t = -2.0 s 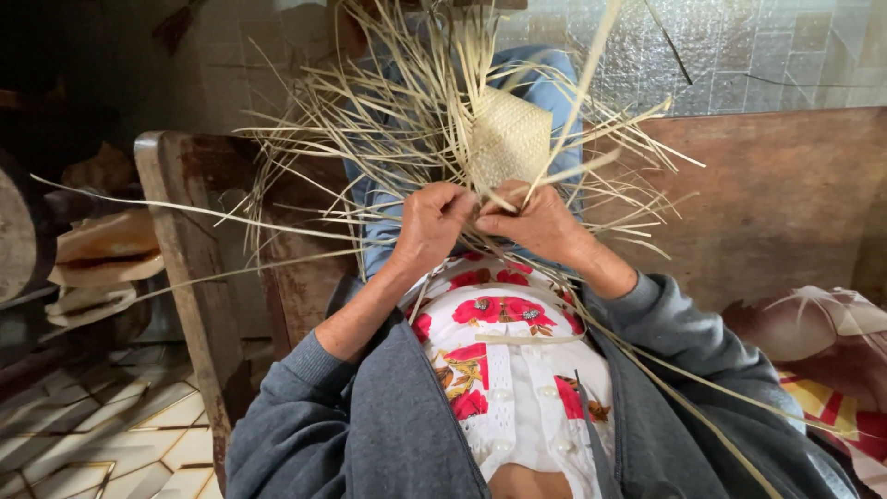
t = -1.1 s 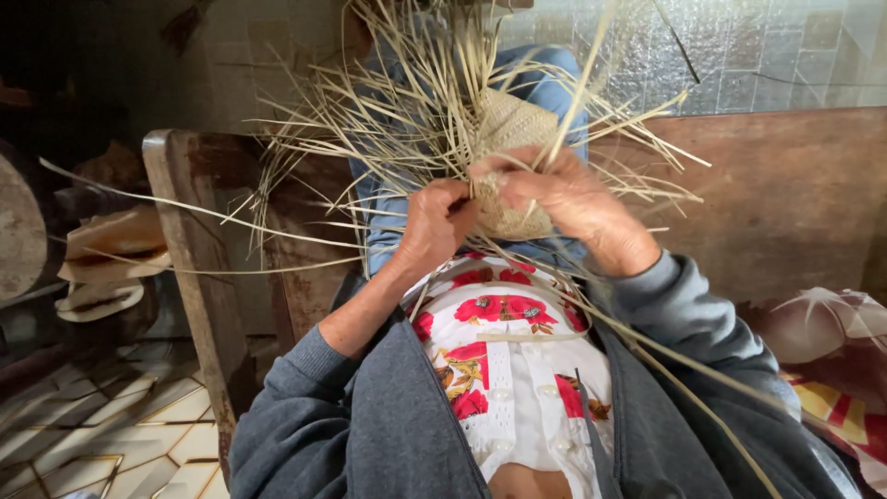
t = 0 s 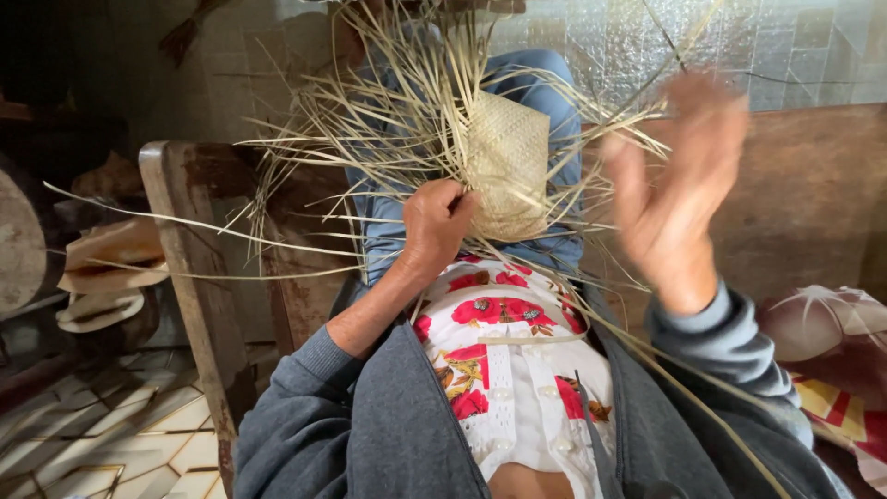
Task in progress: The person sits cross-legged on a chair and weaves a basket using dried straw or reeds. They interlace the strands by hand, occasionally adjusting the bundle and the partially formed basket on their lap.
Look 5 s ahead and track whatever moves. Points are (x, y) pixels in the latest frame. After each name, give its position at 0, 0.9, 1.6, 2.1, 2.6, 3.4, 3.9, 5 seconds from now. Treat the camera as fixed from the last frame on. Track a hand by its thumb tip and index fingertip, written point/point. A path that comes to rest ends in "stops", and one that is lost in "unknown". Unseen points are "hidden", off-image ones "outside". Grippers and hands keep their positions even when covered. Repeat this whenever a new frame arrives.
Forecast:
left hand: (473, 195)/(444, 215) (420, 154)/(412, 162) (466, 197)/(459, 200) (465, 194)/(454, 188) (457, 188)/(452, 193) (459, 180)/(435, 205) (494, 250)/(490, 253) (448, 201)/(450, 192)
right hand: (613, 144)/(718, 103) (492, 244)/(501, 243) (482, 242)/(494, 244) (479, 186)/(463, 170) (470, 197)/(466, 186) (404, 461)/(387, 470) (481, 215)/(489, 209) (444, 187)/(444, 183)

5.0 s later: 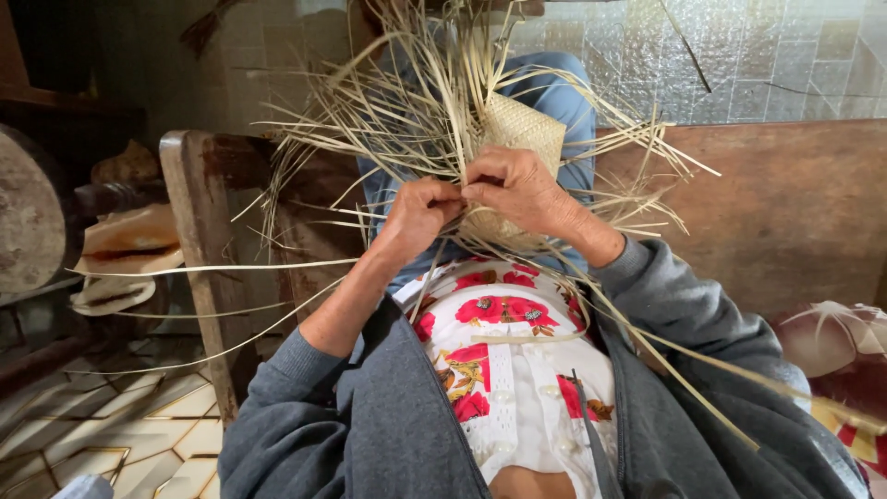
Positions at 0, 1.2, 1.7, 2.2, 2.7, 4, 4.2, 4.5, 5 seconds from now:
left hand: (462, 206)/(465, 197) (477, 205)/(481, 201) (483, 201)/(485, 197) (485, 211)/(483, 202) (478, 199)/(480, 203) (479, 205)/(475, 207) (483, 198)/(462, 218) (484, 198)/(480, 202) (483, 197)/(475, 202)
right hand: (459, 193)/(460, 188) (492, 225)/(508, 236) (493, 212)/(503, 217) (504, 201)/(486, 187) (482, 195)/(483, 180) (527, 151)/(514, 142) (565, 133)/(639, 70) (488, 188)/(491, 176) (493, 178)/(501, 183)

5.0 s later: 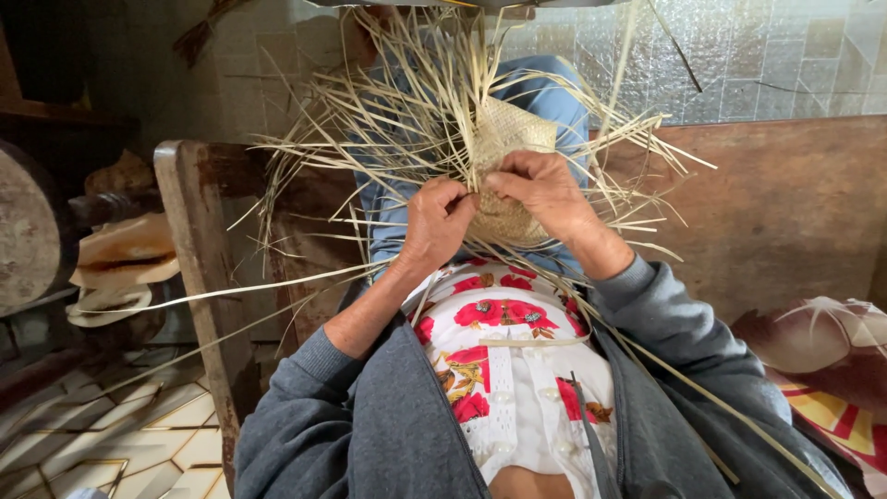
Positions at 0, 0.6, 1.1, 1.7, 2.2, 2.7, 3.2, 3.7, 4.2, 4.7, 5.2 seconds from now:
left hand: (476, 199)/(468, 204) (476, 183)/(461, 205) (446, 202)/(435, 216) (471, 182)/(461, 188) (465, 200)/(468, 202) (464, 206)/(470, 201) (468, 205)/(473, 203) (472, 203)/(475, 207) (480, 210)/(478, 202) (472, 208)/(474, 205) (471, 201)/(475, 196)
right hand: (485, 180)/(494, 184) (409, 289)/(396, 286) (479, 205)/(480, 183) (490, 229)/(490, 210) (487, 232)/(485, 228) (460, 200)/(459, 192) (467, 191)/(470, 180) (513, 193)/(510, 208) (490, 224)/(487, 219) (487, 184)/(485, 167) (490, 216)/(504, 205)

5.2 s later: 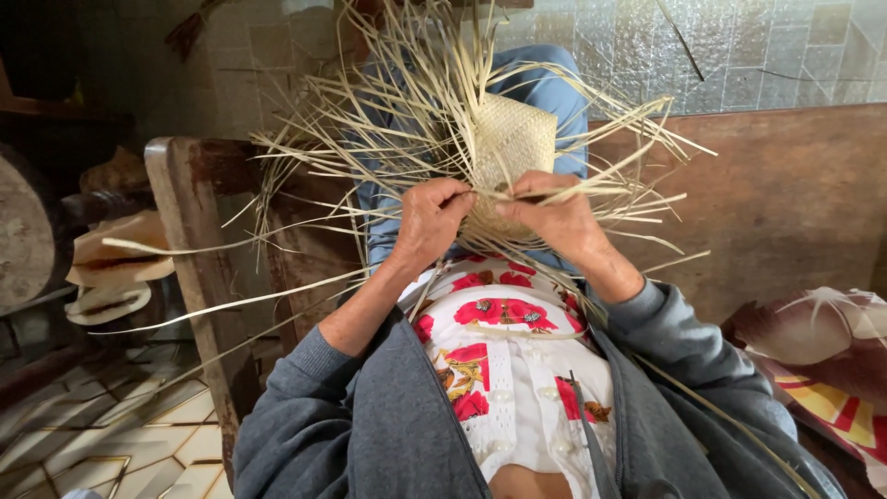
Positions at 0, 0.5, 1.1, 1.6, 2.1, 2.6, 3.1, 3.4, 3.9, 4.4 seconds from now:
left hand: (469, 196)/(473, 190) (477, 202)/(475, 200) (478, 193)/(476, 199) (478, 203)/(466, 207) (480, 202)/(472, 202) (479, 200)/(477, 200) (467, 195)/(462, 214) (469, 194)/(468, 192) (506, 317)/(513, 314) (463, 198)/(443, 209)
right hand: (489, 211)/(503, 200) (530, 235)/(563, 215) (504, 246)/(502, 245) (497, 244)/(503, 247) (478, 185)/(481, 179) (484, 178)/(482, 173) (435, 219)/(438, 219) (434, 268)/(417, 255) (472, 226)/(476, 222) (475, 235)/(476, 231)

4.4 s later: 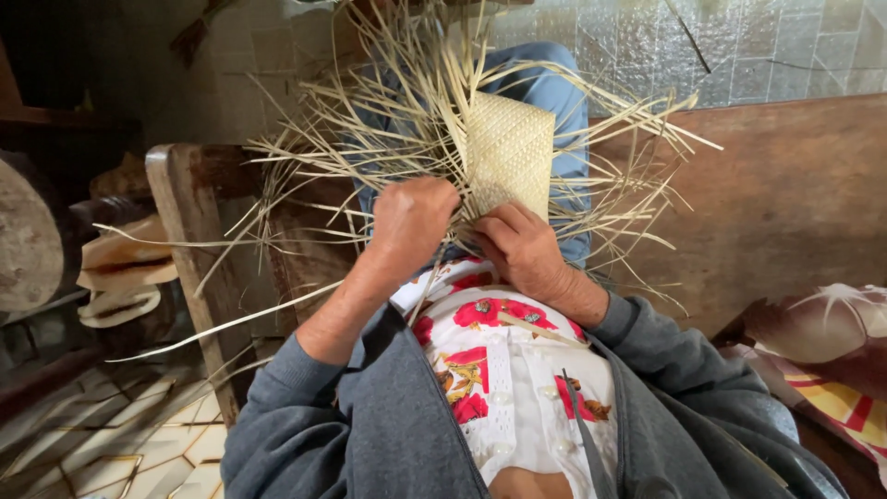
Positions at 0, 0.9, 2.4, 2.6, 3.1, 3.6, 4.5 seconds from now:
left hand: (462, 196)/(443, 207) (455, 202)/(463, 193) (450, 200)/(460, 193) (455, 183)/(463, 177) (465, 191)/(472, 196) stops
right hand: (476, 232)/(476, 229) (463, 188)/(460, 175) (453, 185)/(457, 179) (456, 180)/(464, 181) (467, 211)/(480, 216) (483, 212)/(488, 211) (487, 186)/(487, 175)

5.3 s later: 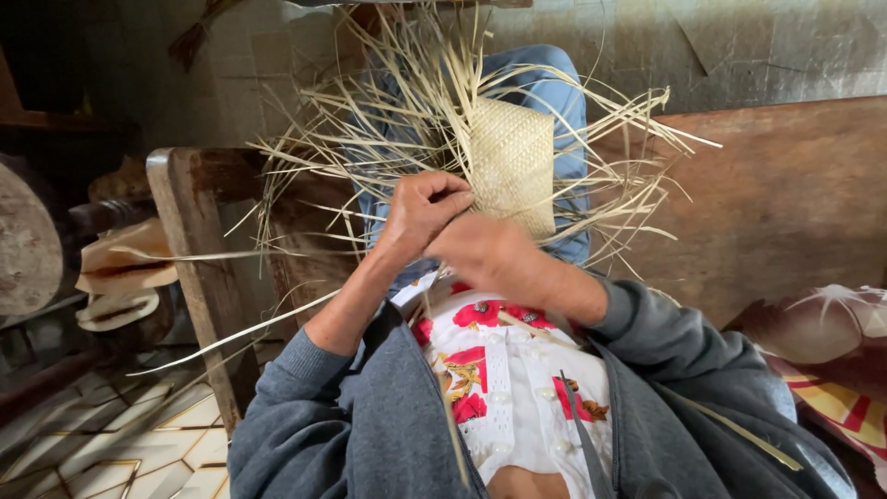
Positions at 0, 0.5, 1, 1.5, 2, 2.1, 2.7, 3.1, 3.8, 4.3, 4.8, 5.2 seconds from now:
partially woven straw basket: (507, 164) (505, 163) (510, 164) (504, 161) (509, 164) (507, 162) (528, 110) (513, 128) (679, 113) (543, 86) (528, 121) (520, 124)
left hand: (475, 196)/(470, 188) (462, 192)/(467, 184) (476, 186)/(474, 190) (340, 215)/(336, 203) (455, 257)/(450, 178) (445, 244)/(431, 171) (407, 134)/(405, 109) (393, 150)/(384, 116) (291, 198)/(287, 170) (425, 138)/(363, 35) (432, 194)/(356, 90) (425, 160)/(432, 144)
right hand: (443, 255)/(434, 255) (477, 190)/(480, 182) (501, 302)/(475, 284) (488, 243)/(498, 196) (524, 238)/(531, 174) (521, 230)/(531, 169) (553, 162)/(629, 66) (489, 224)/(545, 143) (769, 213)/(718, 204) (582, 127)/(595, 123) (595, 123)/(614, 108) (581, 124)/(616, 86)

